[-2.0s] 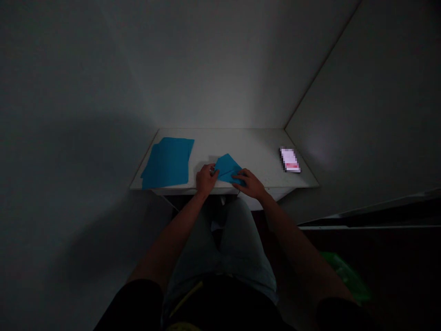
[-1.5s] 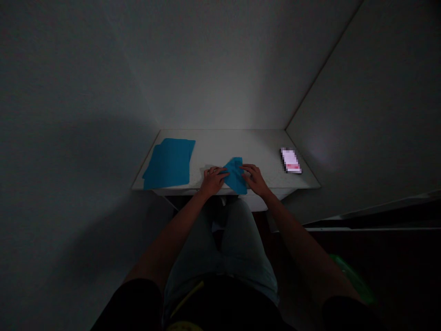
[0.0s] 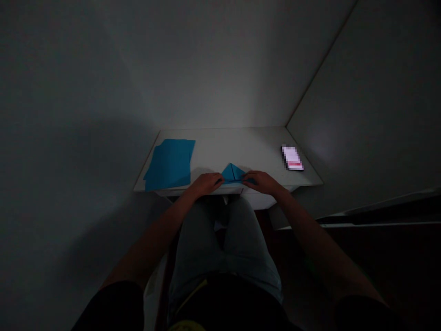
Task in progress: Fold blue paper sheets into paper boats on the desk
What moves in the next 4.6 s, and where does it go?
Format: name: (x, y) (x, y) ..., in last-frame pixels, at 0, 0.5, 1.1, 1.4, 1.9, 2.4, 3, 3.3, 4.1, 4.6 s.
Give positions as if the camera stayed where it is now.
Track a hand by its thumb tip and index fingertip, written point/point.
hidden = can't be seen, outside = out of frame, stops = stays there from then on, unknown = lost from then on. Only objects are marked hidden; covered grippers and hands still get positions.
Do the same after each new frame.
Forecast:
blue paper sheet: (232, 174) (232, 174) (234, 174) (233, 174) (234, 180) (233, 180) (231, 175) (232, 181) (235, 186) (234, 187)
left hand: (221, 183)/(223, 183) (220, 180)/(220, 180) (226, 175)/(224, 174) (227, 177)/(225, 174) (224, 181)/(229, 175) (220, 191)/(224, 186) (217, 171)/(214, 162) (218, 183)/(221, 179) (217, 186)/(219, 181) (217, 188)/(215, 177)
right hand: (243, 183)/(241, 183) (243, 178)/(242, 177) (243, 172)/(242, 173) (244, 175)/(239, 170) (243, 174)/(240, 171) (249, 189)/(242, 185) (245, 169)/(243, 162) (247, 185)/(241, 178) (249, 181)/(247, 173) (250, 182)/(247, 175)

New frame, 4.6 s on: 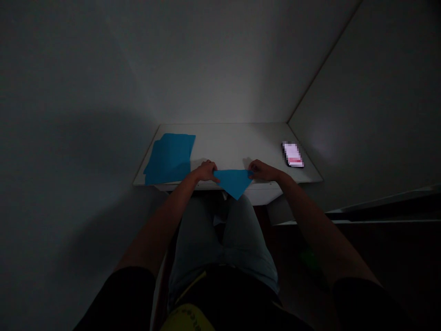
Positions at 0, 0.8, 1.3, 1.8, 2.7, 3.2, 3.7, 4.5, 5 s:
blue paper sheet: (234, 182) (234, 181) (234, 184) (231, 161) (229, 164) (229, 163) (232, 166) (227, 171) (227, 175)
left hand: (218, 183)/(216, 172) (218, 182)/(214, 176) (218, 187)/(222, 181) (216, 168)/(216, 165) (217, 171)/(215, 165) (217, 171)/(214, 165) (219, 169)/(216, 169) (221, 173)/(221, 172) (223, 181)/(225, 173)
right hand: (250, 177)/(247, 171) (250, 178)/(250, 171) (252, 185)/(248, 177) (249, 167)/(249, 166) (246, 167)/(245, 165) (245, 165)/(245, 166) (247, 160)/(248, 163) (235, 172)/(233, 170) (232, 181)/(228, 171)

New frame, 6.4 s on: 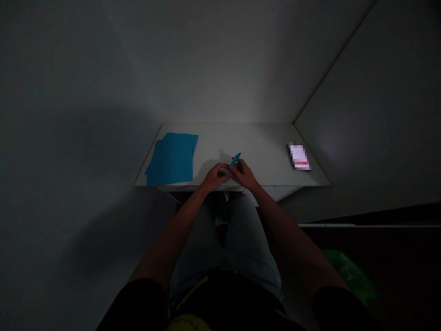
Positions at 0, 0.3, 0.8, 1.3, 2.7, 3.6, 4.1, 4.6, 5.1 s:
blue paper sheet: (236, 161) (236, 164) (228, 166) (228, 167) (226, 164) (229, 167) (281, 131) (283, 127) (285, 131)
left hand: (233, 175)/(230, 169) (232, 173)/(229, 170) (222, 166)/(223, 159) (227, 168)/(223, 162) (208, 156)/(211, 163) (206, 156)/(212, 159) (211, 158)/(217, 162) (210, 175)/(208, 173) (170, 184)/(173, 182)
right hand: (229, 167)/(230, 159) (232, 167)/(232, 157) (236, 167)/(234, 161) (231, 168)/(233, 168) (245, 159)/(242, 169) (243, 175)/(242, 174) (286, 137)/(285, 133) (279, 134)/(280, 129) (241, 184)/(239, 180)

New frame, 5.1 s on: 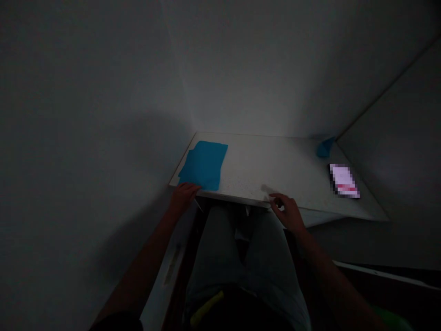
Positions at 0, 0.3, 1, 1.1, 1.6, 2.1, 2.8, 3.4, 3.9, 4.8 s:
blue paper sheet: (202, 169) (210, 168) (238, 176) (246, 174) (259, 196) (261, 215) (256, 192) (258, 183) stops
left hand: (200, 190)/(202, 188) (205, 176)/(208, 175) (196, 155)/(189, 132) (209, 177)/(206, 158) (229, 187)/(230, 188) (244, 199)/(242, 191) (241, 182)/(237, 179) (239, 186)/(245, 187) (255, 183)/(254, 180) (255, 197)/(256, 188)
right hand: (270, 202)/(268, 197) (256, 193)/(263, 174) (267, 181)/(258, 168) (274, 180)/(265, 166) (296, 195)/(285, 194) (307, 204)/(287, 203) (285, 192)/(286, 182) (280, 194)/(277, 192) (268, 186)/(266, 176) (258, 197)/(259, 182)

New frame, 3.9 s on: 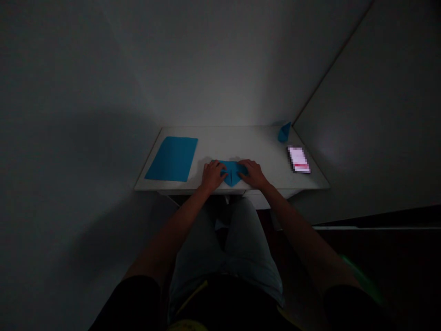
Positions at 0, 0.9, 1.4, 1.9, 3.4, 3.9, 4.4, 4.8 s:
blue paper sheet: (232, 172) (230, 172) (231, 175) (231, 178) (233, 186) (232, 187) (232, 184) (232, 188)
left hand: (227, 173)/(225, 170) (228, 186)/(228, 177) (222, 181)/(223, 181) (220, 180)/(225, 178) (214, 188)/(218, 186) (217, 185)/(215, 175) (217, 184)/(213, 176) (214, 186)/(219, 183)
right hand: (239, 173)/(237, 165) (231, 185)/(230, 171) (237, 187)/(235, 179) (242, 179)/(238, 174) (251, 190)/(243, 183) (250, 186)/(246, 183) (249, 180)/(245, 171) (250, 184)/(245, 182)

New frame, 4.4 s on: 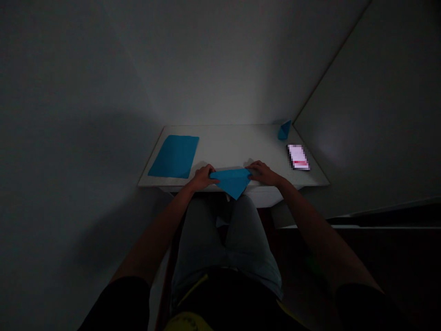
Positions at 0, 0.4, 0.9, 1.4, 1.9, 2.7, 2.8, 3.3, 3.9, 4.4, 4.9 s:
blue paper sheet: (233, 181) (232, 185) (231, 168) (229, 164) (228, 166) (229, 163) (229, 165) (229, 167) (228, 172) (229, 178) (232, 173)
left hand: (217, 181)/(214, 173) (215, 183)/(220, 180) (216, 171)/(213, 169) (218, 171)/(216, 168) (217, 171)/(217, 166) (214, 170)/(216, 165) (214, 169)/(215, 165) (219, 173)/(216, 163) (222, 175)/(222, 172) (224, 180)/(226, 173) (224, 171)/(226, 166)
right hand: (249, 177)/(245, 169) (250, 181)/(245, 179) (249, 175)/(248, 174) (245, 171)/(244, 166) (243, 172)/(239, 166) (245, 170)/(243, 166) (245, 170)/(243, 166) (239, 164)/(236, 158) (236, 176)/(234, 173) (236, 181)/(232, 174) (242, 170)/(240, 167)

